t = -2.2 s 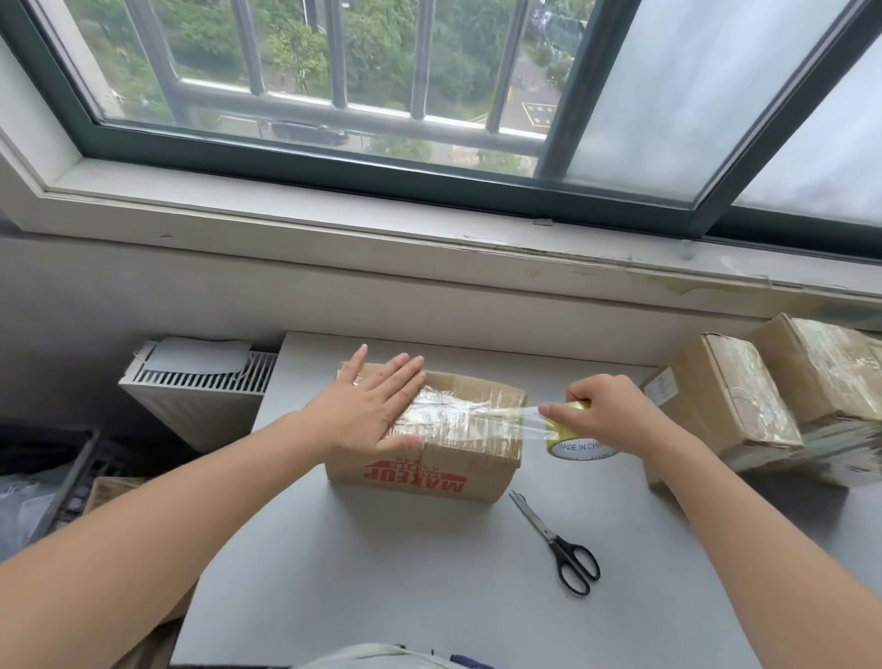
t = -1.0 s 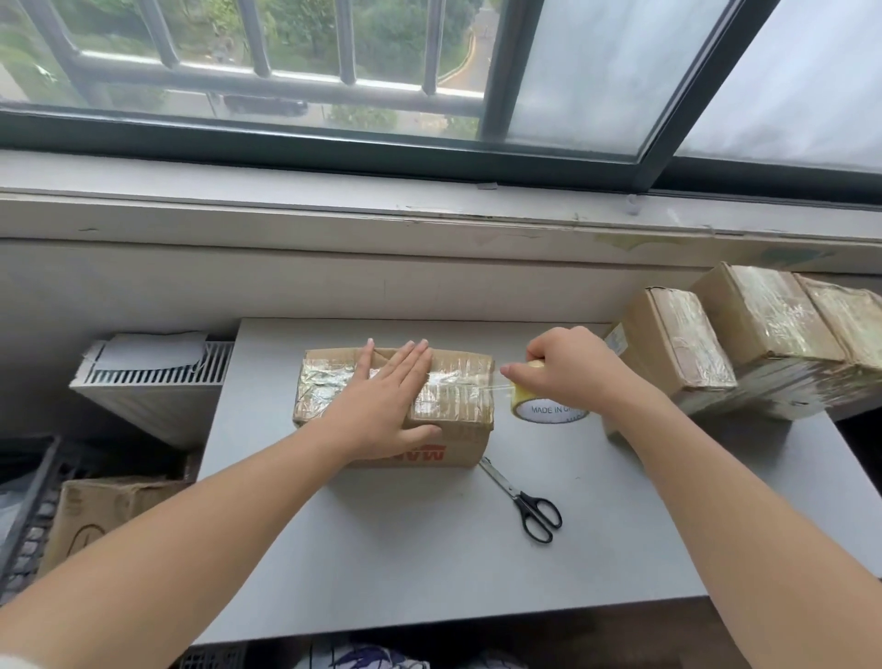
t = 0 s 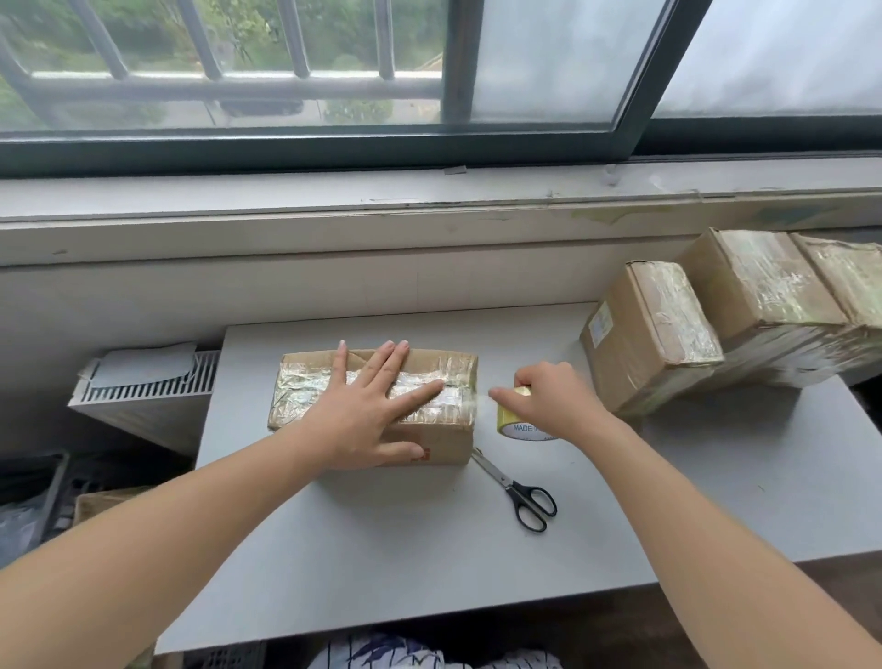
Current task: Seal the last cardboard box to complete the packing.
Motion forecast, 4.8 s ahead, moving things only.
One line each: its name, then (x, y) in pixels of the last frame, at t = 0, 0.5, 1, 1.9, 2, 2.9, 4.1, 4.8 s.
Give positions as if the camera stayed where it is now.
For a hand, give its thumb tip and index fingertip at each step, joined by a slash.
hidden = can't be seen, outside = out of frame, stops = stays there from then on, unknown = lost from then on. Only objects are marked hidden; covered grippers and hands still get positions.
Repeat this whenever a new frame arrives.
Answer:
cardboard box with red lettering: (376, 408) (378, 412) (385, 413) (314, 396) (273, 413) (236, 391) (265, 356) (276, 359)
yellowish roll of clear packing tape: (526, 418) (531, 417) (530, 404) (340, 322) (319, 322) (225, 274) (255, 307) (266, 312)
left hand: (426, 444)/(440, 375) (412, 446)/(450, 398) (485, 448)/(496, 369) (326, 367)/(333, 281) (288, 374)/(326, 290) (244, 337)/(244, 276) (229, 297)/(221, 274) (234, 296)/(233, 288)
right hand: (494, 386)/(534, 404) (496, 384)/(538, 403) (491, 372)/(535, 391) (320, 305)/(257, 298) (301, 289)/(249, 295) (184, 242)/(192, 263) (207, 281)/(225, 294) (223, 285)/(238, 297)

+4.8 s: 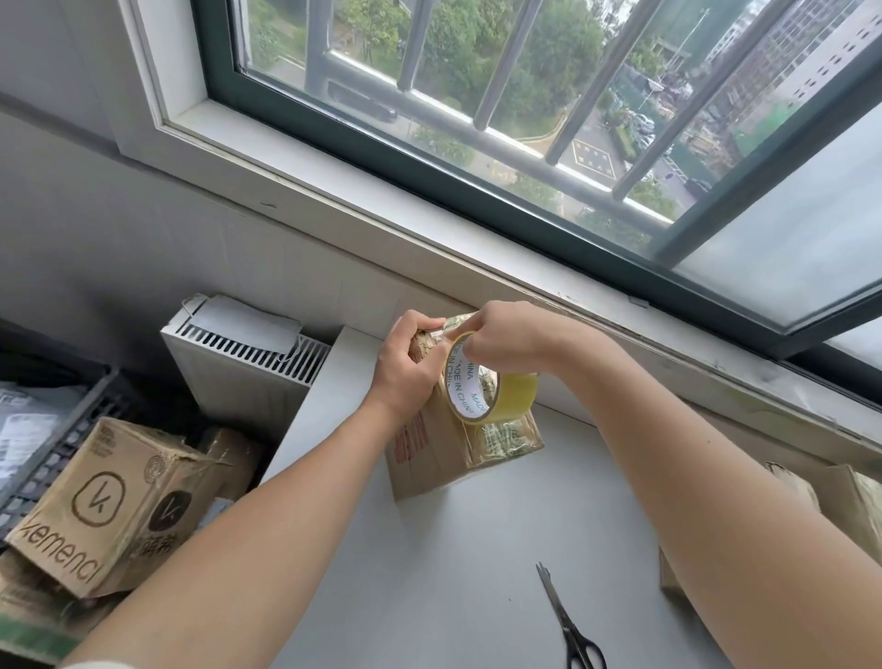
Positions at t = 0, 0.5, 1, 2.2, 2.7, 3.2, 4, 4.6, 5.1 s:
cardboard box with red lettering: (458, 418) (460, 427) (455, 422) (482, 432) (480, 438) (491, 438) stops
yellowish roll of clear packing tape: (489, 379) (483, 387) (511, 436) (521, 562) (558, 512) (517, 567) (521, 568) stops
left hand: (447, 340)/(446, 330) (444, 346)/(446, 338) (438, 351)/(443, 341) (461, 381)/(472, 350) (473, 394)/(479, 351) (472, 391)/(482, 357) (469, 386)/(476, 361) (476, 429)/(493, 365) (487, 457)/(499, 398)
right hand: (471, 339)/(458, 347) (452, 349)/(447, 350) (476, 408)/(471, 359) (500, 531)/(492, 453) (546, 475)/(532, 410) (497, 532)/(499, 456) (491, 570)/(496, 483) (489, 563)/(495, 491) (495, 572)/(500, 485)

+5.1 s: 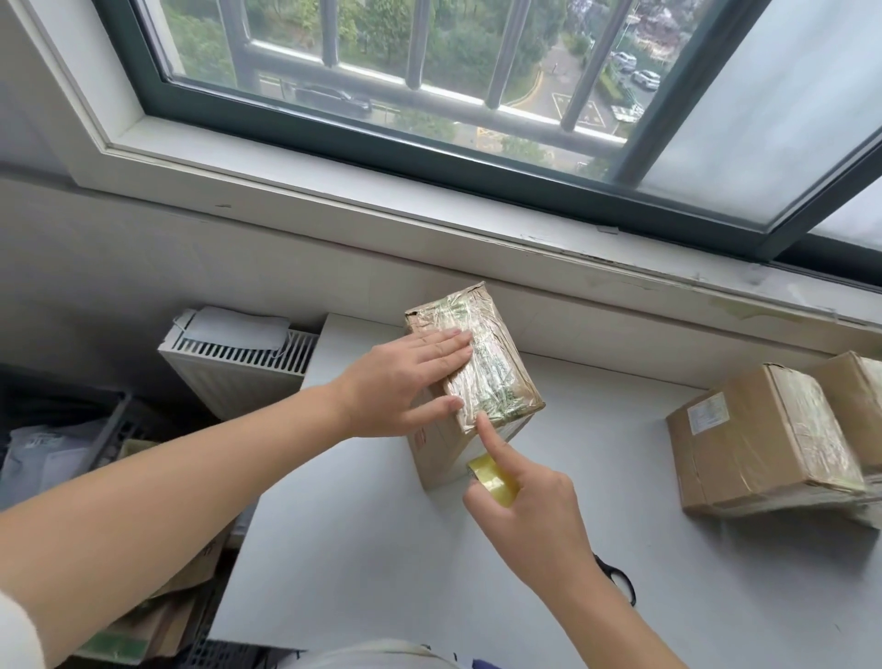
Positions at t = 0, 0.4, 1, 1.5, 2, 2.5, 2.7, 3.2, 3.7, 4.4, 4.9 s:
cardboard box with red lettering: (469, 382) (472, 383) (463, 385) (467, 384) (470, 386) (464, 386) (472, 385) (500, 435) (466, 429) stops
yellowish roll of clear packing tape: (498, 484) (502, 484) (498, 487) (497, 486) (499, 483) (490, 480) (509, 476) (547, 405) (599, 463) (621, 478) (613, 472)
left hand: (460, 399)/(466, 342) (470, 431)/(473, 356) (445, 327)/(419, 285) (433, 326)/(437, 309) (445, 356)/(446, 331) (437, 453)/(531, 377) (456, 446)/(551, 384) (472, 411)/(499, 336) (381, 435)/(405, 373) stops
right hand: (469, 496)/(466, 418) (476, 496)/(468, 424) (472, 498)/(466, 430) (470, 498)/(461, 428) (470, 498)/(467, 422) (466, 489)/(460, 418) (486, 485)/(483, 413) (512, 417)/(509, 352) (569, 464)/(548, 427) (600, 476)/(583, 434) (595, 471)/(576, 441)

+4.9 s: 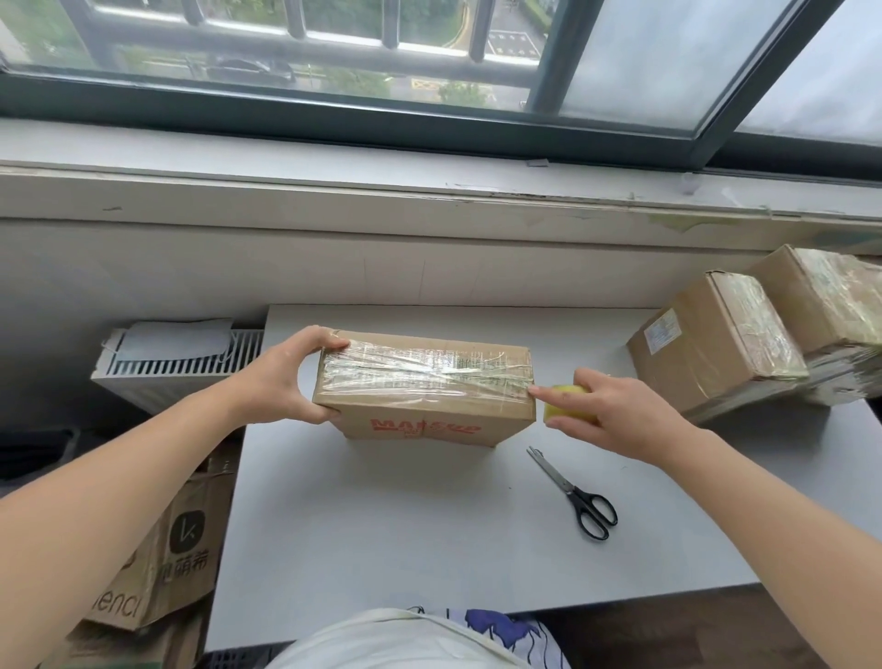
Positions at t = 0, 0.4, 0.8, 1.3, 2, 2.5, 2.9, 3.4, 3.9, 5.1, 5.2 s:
cardboard box with red lettering: (426, 390) (426, 389) (423, 386) (421, 376) (421, 365) (418, 354) (412, 354) (417, 354) (415, 344) (439, 399) (434, 400)
yellowish roll of clear packing tape: (571, 407) (565, 411) (561, 413) (566, 419) (550, 351) (550, 359) (560, 378) (539, 401) (502, 417) (485, 356) (468, 360)
left hand: (334, 418)/(346, 348) (414, 443)/(402, 341) (518, 456)/(525, 354) (512, 415)/(539, 360) (379, 377)/(377, 308) (370, 370)/(373, 301) (358, 371)/(362, 307) (360, 374)/(369, 298) (438, 420)/(454, 316) (420, 381)/(443, 298) (415, 383)/(430, 300)
right hand: (552, 410)/(532, 385) (548, 421)/(530, 389) (542, 423)/(531, 393) (557, 415)/(536, 368) (535, 343)/(486, 309) (546, 360)/(491, 337) (553, 368)/(498, 338) (542, 401)/(500, 361) (498, 413)/(461, 373) (462, 324)/(400, 307) (443, 329)/(382, 313)

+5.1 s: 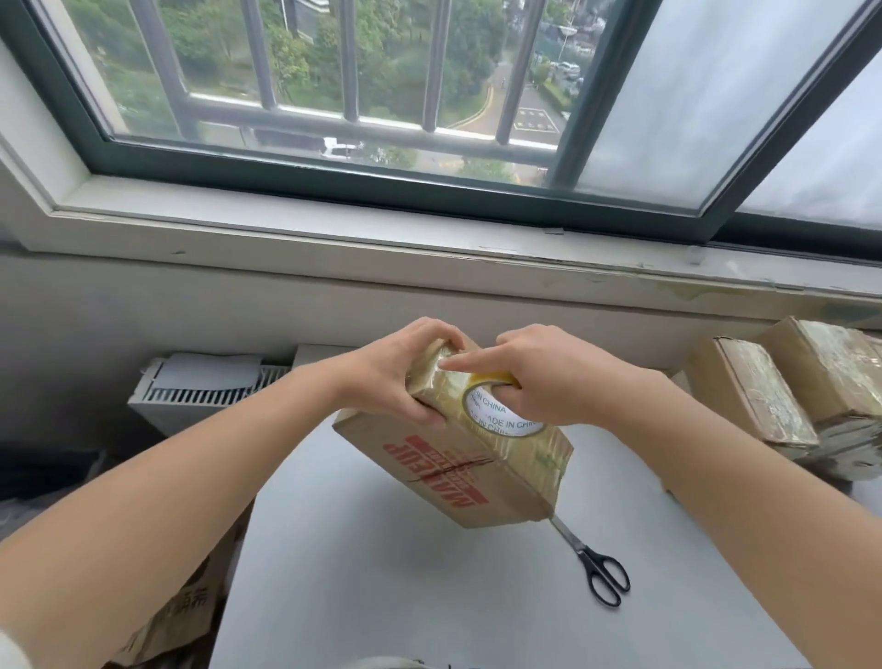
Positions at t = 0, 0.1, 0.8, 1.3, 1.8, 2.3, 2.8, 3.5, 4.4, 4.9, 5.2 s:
cardboard box with red lettering: (458, 441) (452, 442) (440, 431) (445, 432) (450, 435) (453, 435) (454, 436) (455, 435) (460, 437) (471, 413) (456, 400)
yellowish roll of clear packing tape: (503, 403) (487, 405) (493, 404) (564, 442) (588, 488) (585, 481) (574, 489) (574, 495) (582, 483) (524, 361) (480, 328)
left hand: (441, 423)/(466, 348) (436, 424)/(454, 348) (408, 426)/(425, 362) (374, 443)/(393, 381) (377, 448)/(397, 383) (377, 447)/(397, 383) (387, 407)/(401, 374) (516, 437)/(515, 386) (526, 500)/(571, 423) (464, 382)/(503, 314) (461, 353)/(441, 305)
right hand: (483, 372)/(429, 353) (466, 375)/(412, 357) (487, 396)/(427, 378) (567, 441)/(513, 415) (588, 491)/(541, 447) (586, 494)/(538, 443) (570, 493)/(536, 448) (568, 490)/(536, 446) (579, 471)/(537, 430) (521, 353)/(501, 312) (477, 314)/(456, 285)

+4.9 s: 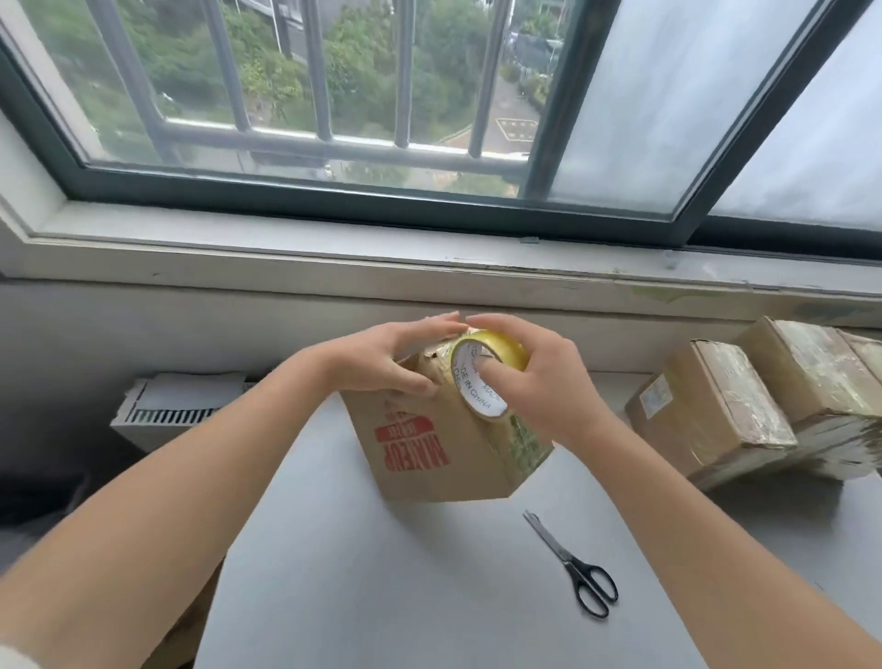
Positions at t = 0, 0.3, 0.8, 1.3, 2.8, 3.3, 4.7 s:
cardboard box with red lettering: (441, 425) (427, 412) (424, 392) (419, 374) (407, 366) (409, 367) (415, 374)
yellowish roll of clear packing tape: (488, 371) (445, 340) (419, 284) (395, 254) (362, 276) (371, 279) (442, 365)
left hand: (433, 394)/(471, 325) (429, 365)/(412, 317) (418, 343)/(405, 316) (403, 315)/(400, 302) (366, 316)/(348, 313) (364, 318)/(354, 317) (377, 324)/(366, 314)
right hand: (485, 363)/(464, 324) (442, 326)/(420, 297) (391, 259)/(392, 254) (371, 242)/(368, 245) (336, 259)/(336, 260) (347, 260)/(348, 263) (399, 340)/(382, 319)

